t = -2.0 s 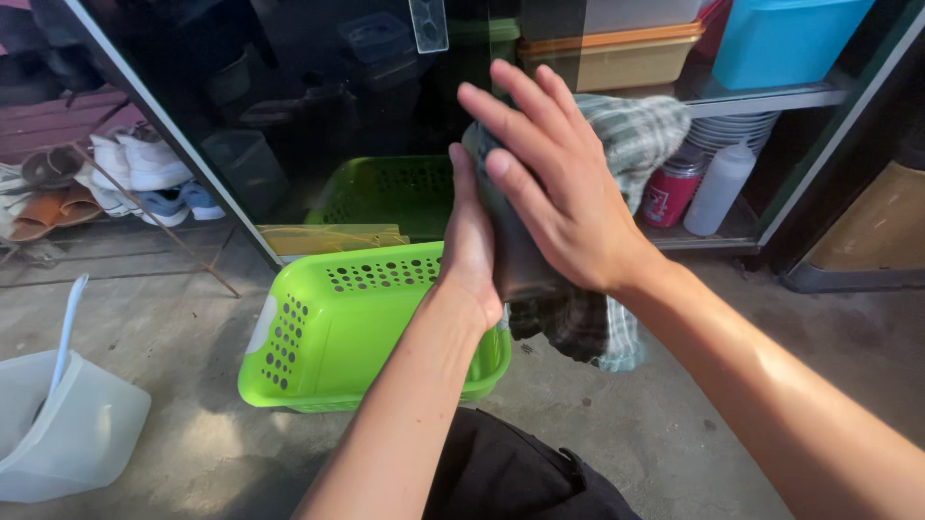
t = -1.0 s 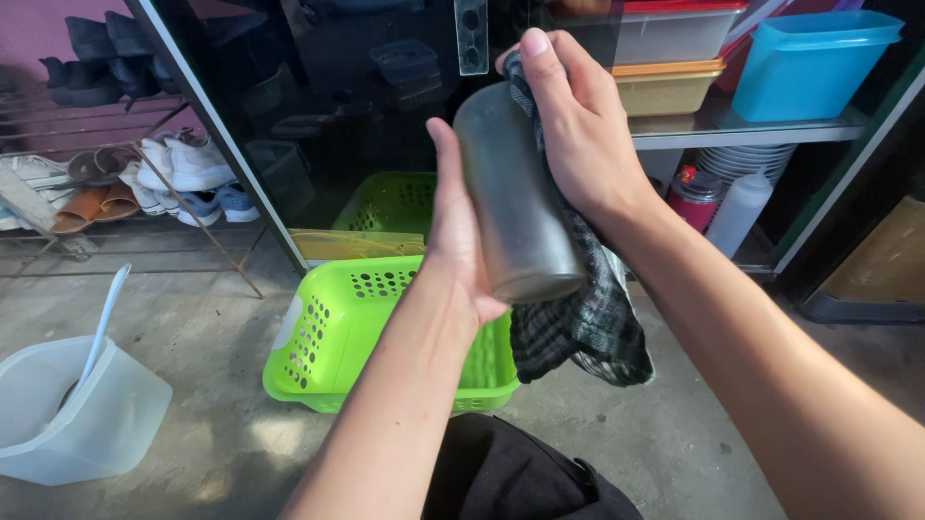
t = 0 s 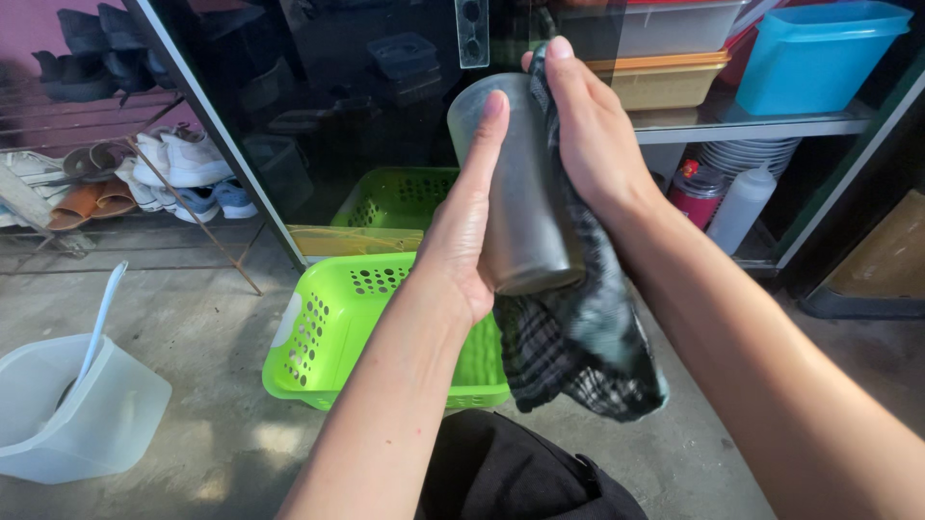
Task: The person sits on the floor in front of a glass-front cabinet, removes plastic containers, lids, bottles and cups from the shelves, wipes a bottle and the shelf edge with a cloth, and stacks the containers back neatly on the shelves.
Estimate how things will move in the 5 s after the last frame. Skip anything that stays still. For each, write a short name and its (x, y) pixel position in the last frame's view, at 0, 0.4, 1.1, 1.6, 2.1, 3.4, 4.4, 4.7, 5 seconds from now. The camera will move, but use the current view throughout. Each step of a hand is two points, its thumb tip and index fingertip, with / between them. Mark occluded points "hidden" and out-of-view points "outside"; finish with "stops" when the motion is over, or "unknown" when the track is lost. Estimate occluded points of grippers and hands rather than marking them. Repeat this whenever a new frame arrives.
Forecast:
translucent plastic cup: (517, 185) (517, 207) (528, 215) (548, 217) (583, 221) (845, 212) outside outside outside
green plaid cloth: (590, 289) (585, 287) (600, 309) (614, 303) (592, 390) stops
left hand: (491, 95)/(541, 149) (456, 145)/(538, 172) (487, 140)/(552, 174) (547, 142)/(582, 168) (626, 197)/(593, 165) (866, 255)/(787, 152) outside outside outside
right hand: (558, 49)/(516, 78) (567, 66)/(523, 85) (566, 78)/(521, 105) (590, 78)/(544, 101) (632, 102)/(578, 118) (768, 171)/(795, 114) outside outside outside

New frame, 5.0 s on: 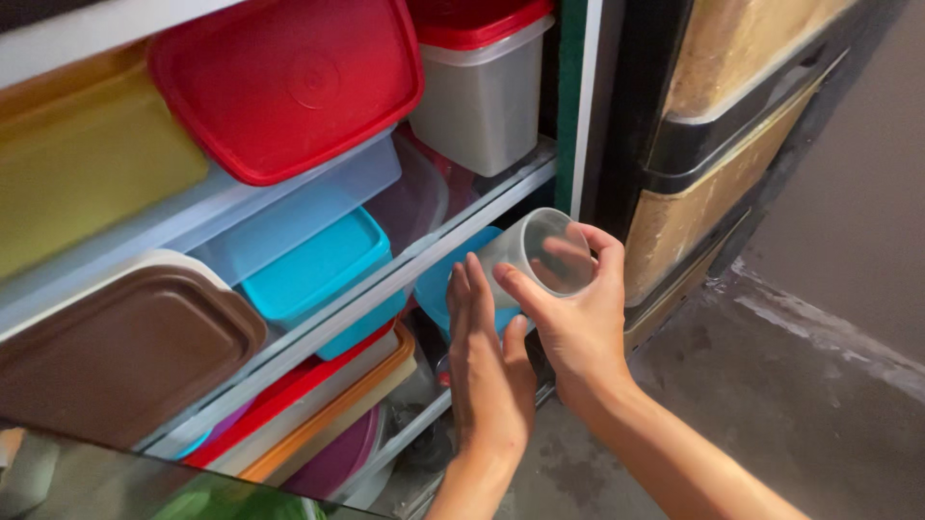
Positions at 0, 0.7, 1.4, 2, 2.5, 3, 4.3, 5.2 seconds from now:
translucent plastic cup: (532, 260) (490, 256) (479, 261) (410, 275) stops
left hand: (516, 318)/(461, 257) (531, 357)/(482, 293) (521, 360)/(473, 295) (473, 389)/(397, 332) (452, 470)/(349, 442) outside unknown
right hand: (503, 273)/(569, 230) (463, 274)/(505, 221) (442, 289)/(476, 241) (431, 344)/(465, 257) (442, 440)/(461, 347) outside unknown

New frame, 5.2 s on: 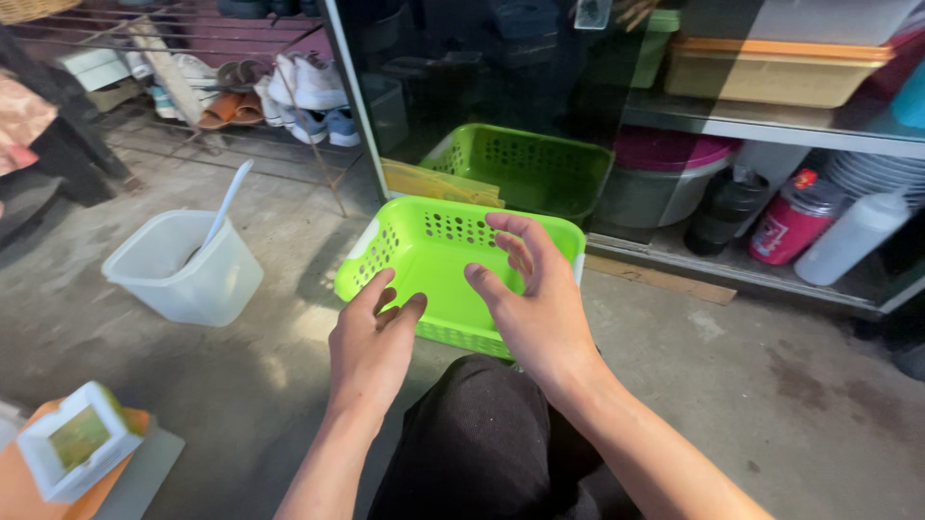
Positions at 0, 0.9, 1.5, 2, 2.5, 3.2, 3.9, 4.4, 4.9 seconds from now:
green plaid cloth: (681, 326) (681, 326) (681, 326) (681, 326) (636, 311) (581, 291) (618, 327) (708, 109) (763, 170)
left hand: (420, 300)/(388, 273) (647, 24)/(625, 21) outside outside outside (645, 224)/(639, 217) (664, 222)/(655, 208) (723, 121)/(712, 112) (803, 41)/(825, 42)
right hand: (471, 267)/(488, 217) (732, 1)/outside outside outside (721, 54)/(711, 66) (594, 302)/(598, 306) (632, 295)/(632, 291) (865, 24)/(858, 22) (894, 19)/(861, 34)

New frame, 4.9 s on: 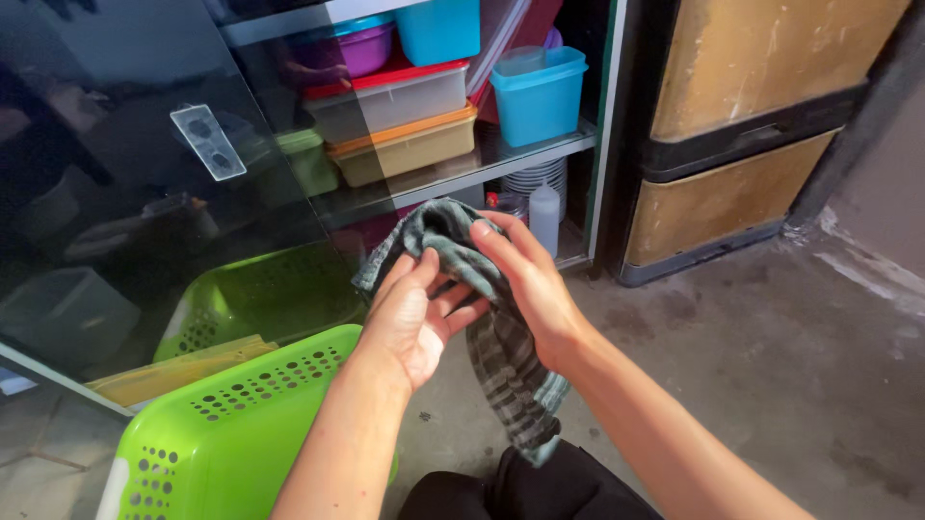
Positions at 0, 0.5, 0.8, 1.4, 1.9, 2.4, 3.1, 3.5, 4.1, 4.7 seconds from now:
green plaid cloth: (484, 303) (496, 264) (492, 249) (491, 135) (555, 136) (552, 142) (563, 118) (578, 195) (610, 163) (645, 80)
left hand: (432, 248)/(450, 237) (429, 176)/(449, 175) (443, 136)/(451, 150) (428, 155)/(414, 85) (444, 167)/(418, 92) (440, 168)/(416, 97) (439, 172)/(411, 88) (437, 163)/(407, 85) stops
right hand: (482, 234)/(471, 225) (460, 216)/(471, 158) (480, 136)/(481, 147) (450, 88)/(433, 35) (529, 53)/(521, 23) (468, 64)/(451, 37) (526, 58)/(515, 20) (570, 104)/(569, 74) (616, 66)/(620, 47) (642, 16)/outside

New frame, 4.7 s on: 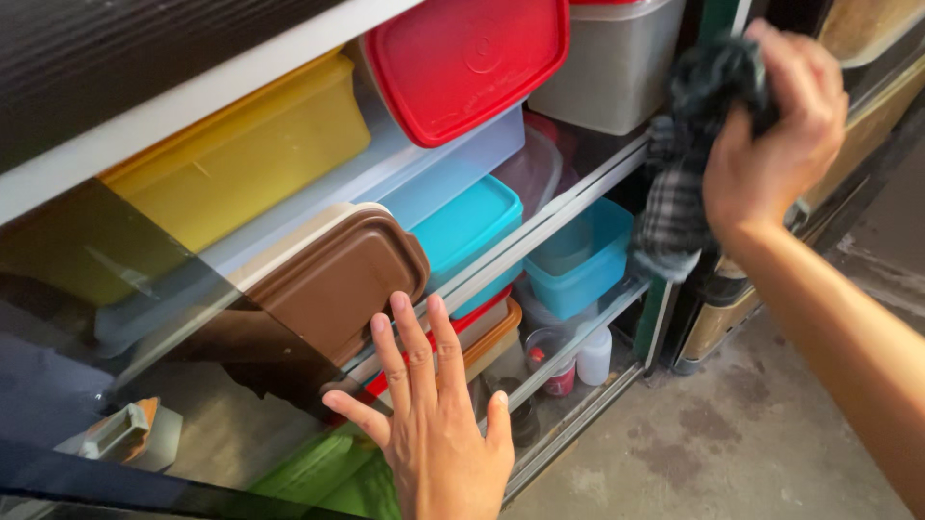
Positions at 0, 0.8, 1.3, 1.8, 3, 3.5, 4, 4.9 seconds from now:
green plaid cloth: (694, 159) (594, 263) (482, 327) (561, 370) (629, 359) (592, 393) (544, 420) (521, 407)
left hand: (500, 397)/(430, 292) (488, 418)/(418, 315) (474, 452)/(404, 349) (532, 463)/(472, 365) (570, 437)/(534, 346) (547, 455)/(505, 366) (508, 487)/(477, 397) (496, 497)/(451, 408)
right hand: (755, 119)/(759, 57) (596, 206)/(615, 158) (467, 326)/(478, 256) (586, 341)/(592, 298) (631, 321)/(623, 281) (563, 391)/(556, 343) (480, 432)/(477, 398) (527, 385)/(509, 342)

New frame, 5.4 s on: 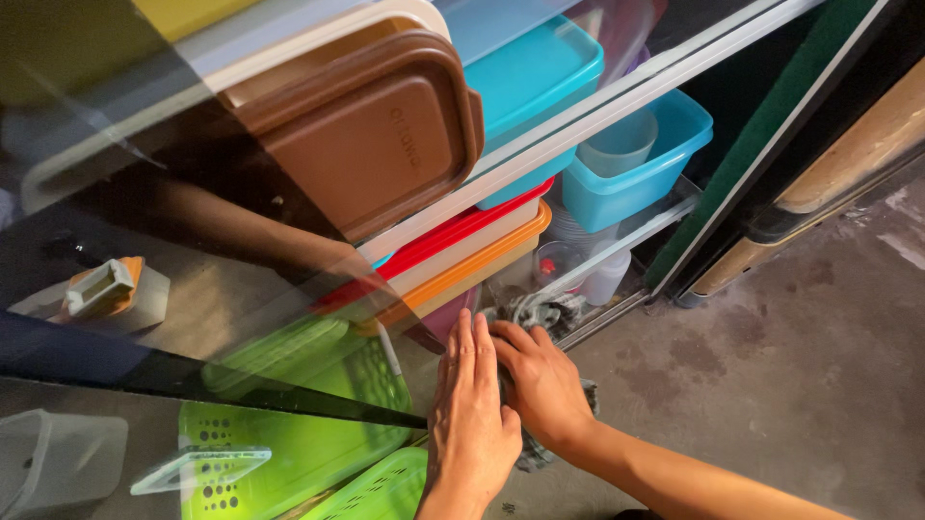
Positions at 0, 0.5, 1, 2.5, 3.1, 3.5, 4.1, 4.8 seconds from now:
green plaid cloth: (541, 354) (638, 280) (593, 307) (532, 384) (544, 388) (534, 383) (522, 370) (521, 336)
left hand: (501, 408)/(477, 312) (516, 394)/(480, 304) (519, 391)/(483, 300) (503, 387)/(468, 298) (504, 386)/(464, 299) (491, 390)/(449, 306) (487, 390)/(439, 327) (487, 379)/(437, 327)
right hand: (504, 380)/(484, 340) (670, 258)/(666, 213) (604, 276)/(603, 233) (510, 368)/(486, 322) (548, 356)/(528, 310) (541, 345)/(532, 301) (514, 330)/(515, 298) (512, 299)/(516, 263)

